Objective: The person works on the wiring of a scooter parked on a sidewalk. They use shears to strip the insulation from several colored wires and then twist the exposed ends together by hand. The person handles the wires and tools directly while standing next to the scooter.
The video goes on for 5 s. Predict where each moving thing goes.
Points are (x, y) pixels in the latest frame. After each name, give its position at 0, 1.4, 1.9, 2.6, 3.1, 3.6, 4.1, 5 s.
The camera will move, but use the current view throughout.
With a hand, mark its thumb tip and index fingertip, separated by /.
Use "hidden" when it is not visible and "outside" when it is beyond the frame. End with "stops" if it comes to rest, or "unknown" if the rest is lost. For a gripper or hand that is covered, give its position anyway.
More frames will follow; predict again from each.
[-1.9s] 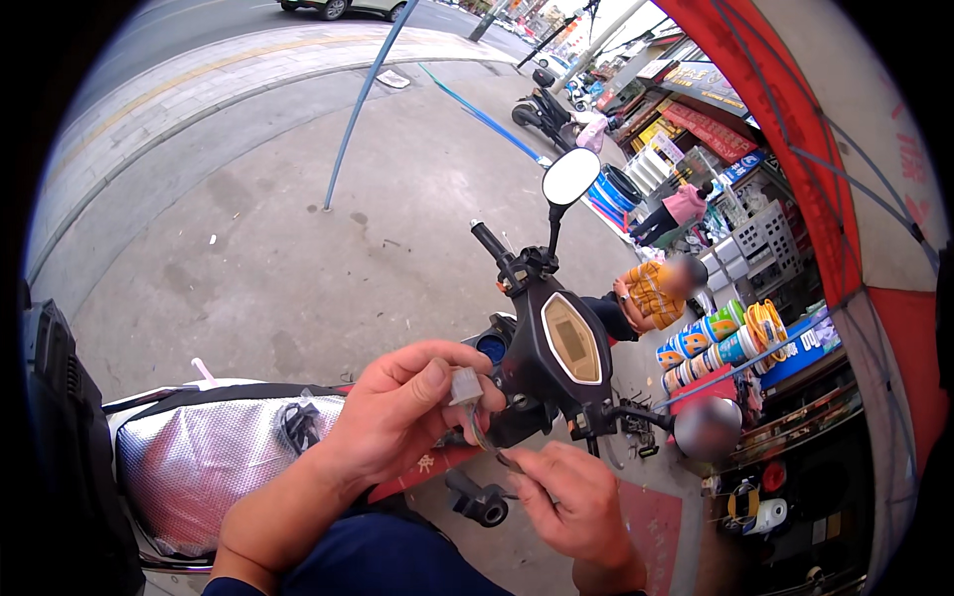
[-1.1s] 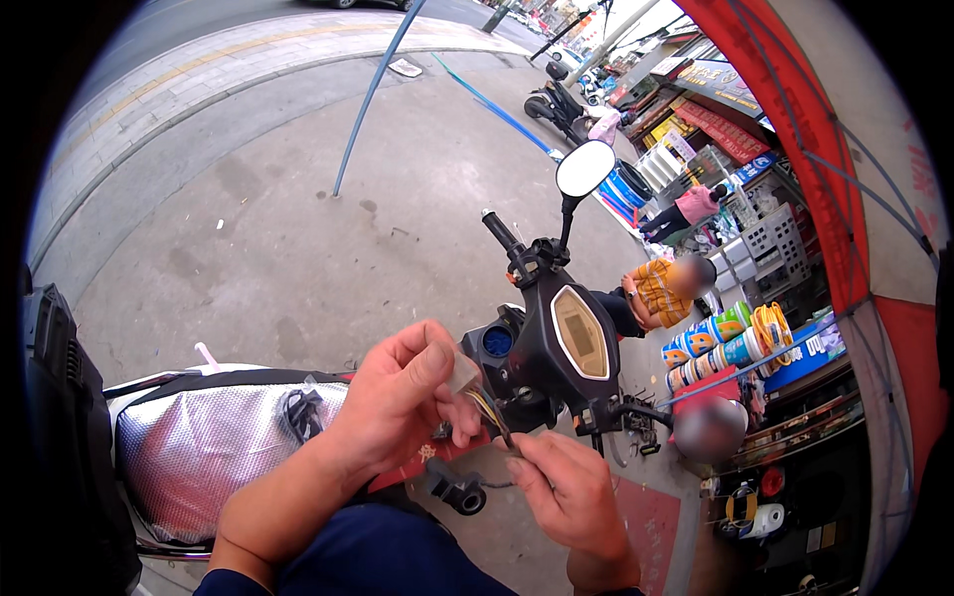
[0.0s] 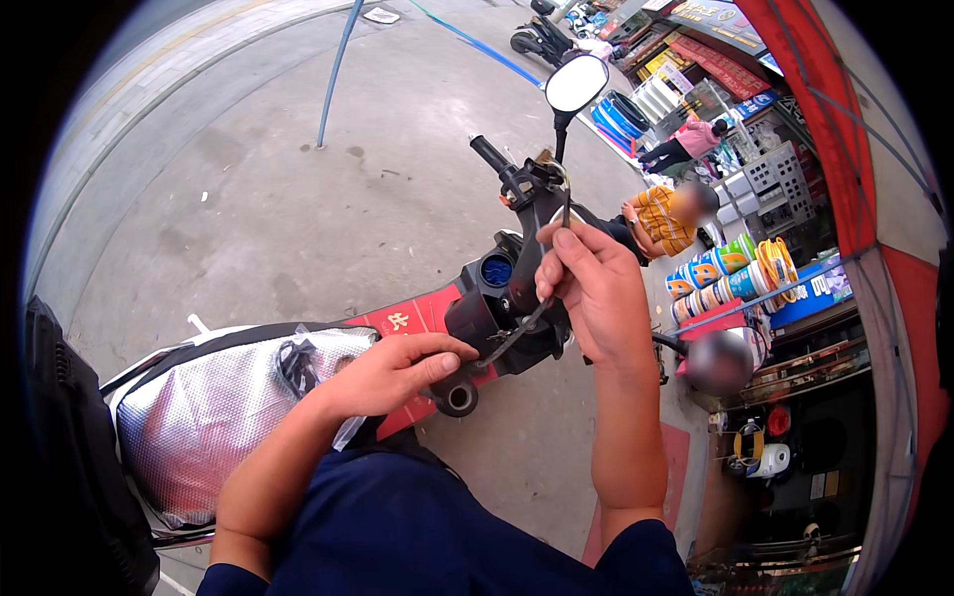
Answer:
black throttle grip with cable: (455, 393) (336, 380) (391, 389) (523, 418) (567, 458) (535, 488) (523, 523) (502, 576)
white connector with colored wires: (562, 176) (219, 299) hidden hidden hidden hidden hidden hidden
short black cable sleeve: (566, 216) (246, 335) (300, 356) hidden hidden hidden hidden hidden
left hand: (458, 358)/(473, 353) (220, 372)/(220, 360) (287, 361)/(287, 372) (514, 389)/(498, 399) (586, 431)/(570, 427) (552, 458)/(542, 453) (520, 508)/(515, 499) (532, 574)/(523, 568)
right hand: (566, 231)/(542, 237) (360, 401)/(352, 368) (412, 417)/(399, 386) (494, 441)/(495, 433) (385, 589)/(380, 587) (372, 588)/(366, 583) outside outside

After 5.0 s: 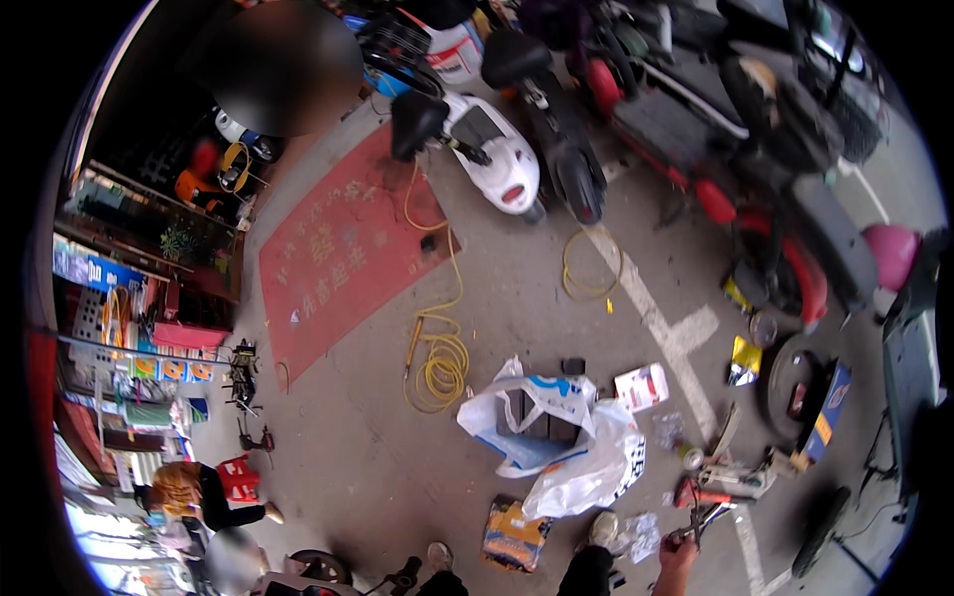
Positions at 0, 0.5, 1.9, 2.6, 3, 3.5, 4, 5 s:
black throttle grip with cable: (402, 577) (344, 446) hidden (259, 205) (280, 161) (278, 160) (246, 235) hidden
large metal shears: (696, 524) (535, 368) hidden hidden (243, 149) (252, 173) (254, 240) (276, 449)
left hand: outside (327, 463)/(332, 469) (234, 180)/(236, 181) (226, 184)/(225, 187) (248, 149)/(246, 154) (261, 171)/(263, 176) (263, 228)/(273, 234) (278, 445)/(281, 437)
right hand: (692, 530)/(688, 532) (566, 402)/(545, 399) (376, 132)/(375, 138) (401, 93)/(406, 94) (415, 89)/(414, 89) (382, 111)/(384, 112) (247, 212)/(253, 212) (260, 404)/(263, 398)

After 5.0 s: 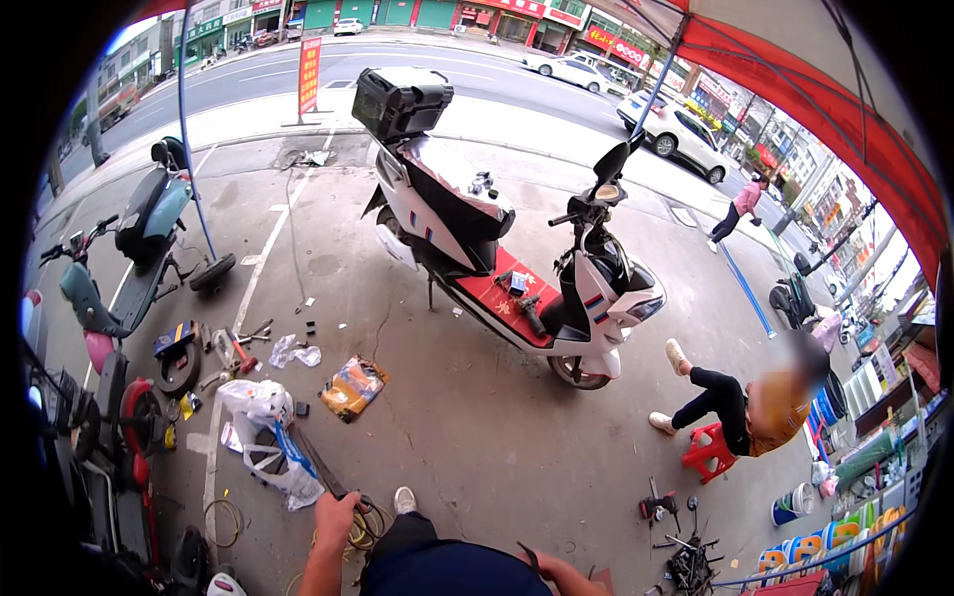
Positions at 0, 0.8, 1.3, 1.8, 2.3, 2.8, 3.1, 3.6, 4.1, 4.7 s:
black throttle grip with cable: hidden (459, 180) (470, 150) (462, 163) stops
large metal shears: (334, 486) (422, 182) (478, 166) (442, 182) (434, 178) (424, 177) (423, 177) (436, 165) (483, 138) (501, 150)
short black cable sleeve: hidden hidden (441, 153) (418, 167) hidden hidden hidden (423, 140) (486, 117) (499, 151)
left hand: (354, 495)/(360, 504) (436, 183)/(438, 191) (439, 154)/(443, 158) (418, 166)/(418, 168) (424, 164)/(425, 171) (420, 166)/(423, 170) (419, 168)/(421, 171) (422, 139)/(425, 142) (483, 117)/(491, 120) (497, 150)/(501, 152)
right hand: (507, 565)/(507, 571) (450, 192)/(432, 196) (464, 167)/(472, 169) (439, 176)/(436, 192) (428, 167)/(431, 187) (417, 169)/(421, 183) (419, 174)/(421, 180) (426, 163)/(433, 165) (472, 135)/(476, 138) (489, 150)/(492, 151)

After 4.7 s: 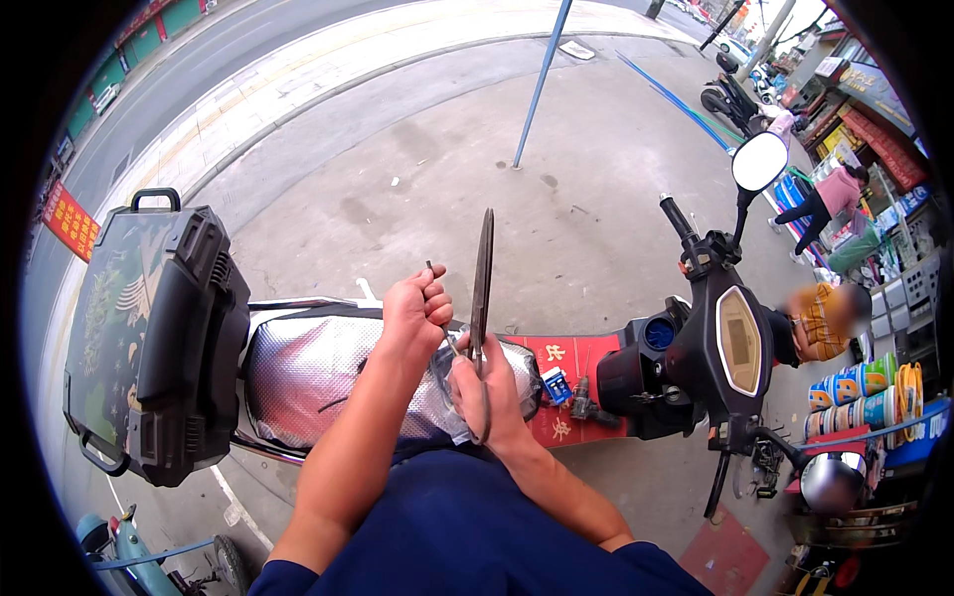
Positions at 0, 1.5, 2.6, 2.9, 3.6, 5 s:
white connector with colored wires: hidden (589, 401) (445, 392) (448, 404) (417, 411) (422, 417)
large metal shears: (479, 331) (633, 397) (549, 339) (544, 341) (533, 384) (519, 379)
short black cable sleeve: (431, 268) (435, 94) hidden hidden hidden hidden
left hand: (427, 269)/(438, 269) (433, 102)/(441, 119) (452, 406)/(461, 399) (436, 416)/(442, 401) (402, 413)/(406, 405) (409, 410)/(422, 409)
right hand: (456, 361)/(460, 350) (594, 419)/(601, 402) (476, 393)/(512, 337) (465, 394)/(494, 344) (442, 410)/(478, 372) (441, 413)/(468, 367)

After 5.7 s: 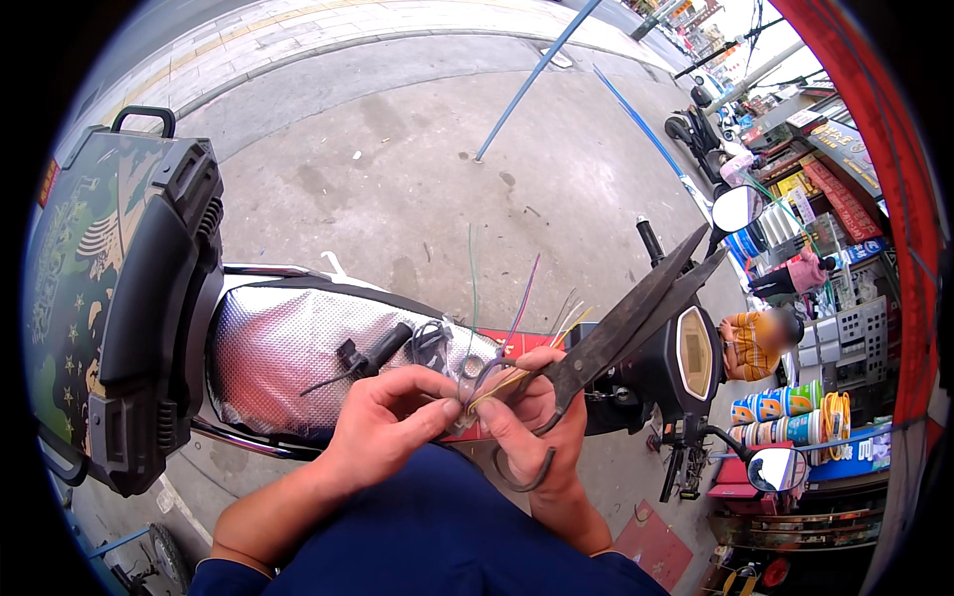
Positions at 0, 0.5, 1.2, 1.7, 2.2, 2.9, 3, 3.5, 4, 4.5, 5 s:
large metal shears: (568, 375) (556, 389) (550, 385) (546, 389) (520, 376) (538, 362) (527, 355) (555, 350) (535, 356) (570, 394) (590, 379)
left hand: (453, 407)/(459, 397) (453, 403)/(450, 393) (452, 409)/(442, 387) (457, 403)/(464, 383) (466, 408)/(475, 391) (453, 374)/(460, 376) (456, 378)/(461, 376) (428, 380)/(431, 374) (427, 386)/(432, 377) (470, 436)/(462, 397) (452, 430)/(441, 391)
right hand: (488, 406)/(520, 360) (477, 414)/(504, 374) (475, 413)/(503, 373) (474, 417)/(500, 376) (473, 419)/(490, 372) (478, 400)/(507, 345) (474, 397)/(500, 343) (485, 389)/(510, 341) (475, 398)/(502, 345) (483, 405)/(523, 364) (503, 412)/(534, 361)

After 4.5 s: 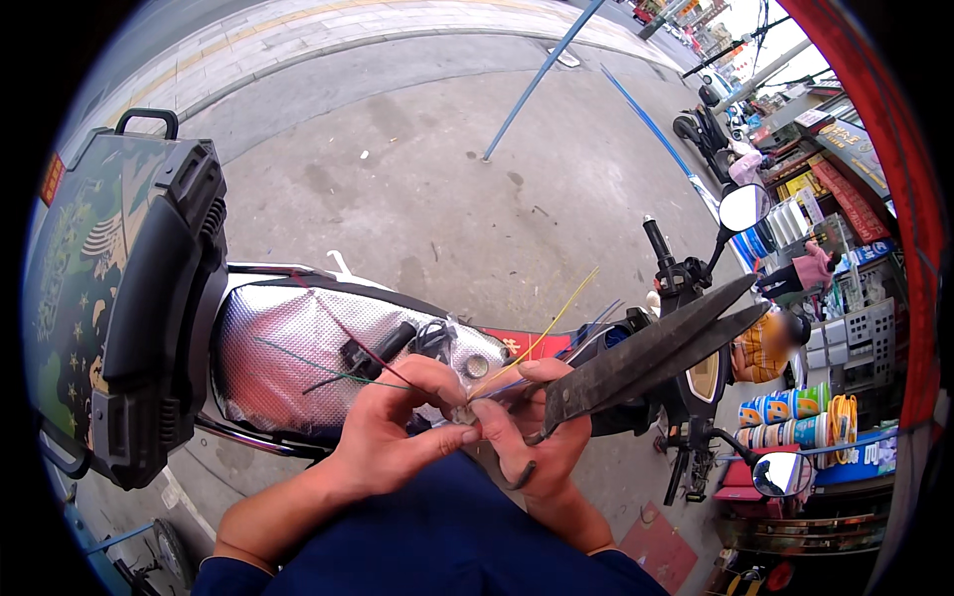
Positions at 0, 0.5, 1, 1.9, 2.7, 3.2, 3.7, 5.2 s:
white connector with colored wires: (464, 413) (462, 415) (459, 417) (446, 401) (457, 397) (467, 401) (457, 399) (351, 298)
large metal shears: (569, 396) (590, 381) (597, 402) (683, 379) (524, 377) (584, 353) (561, 370) (446, 374)
left hand: (468, 437)/(459, 398) (449, 431)/(438, 392) (446, 433)/(435, 394) (439, 420)/(424, 387) (459, 419)/(455, 399) (459, 418)/(444, 385) (453, 405)/(440, 379) (345, 305)/(354, 305)
right hand: (482, 406)/(522, 365) (501, 414)/(533, 362) (497, 423)/(545, 359) (641, 363)/(685, 347) (469, 401)/(506, 343) (520, 381)/(558, 320) (490, 404)/(528, 342) (446, 419)/(460, 365)

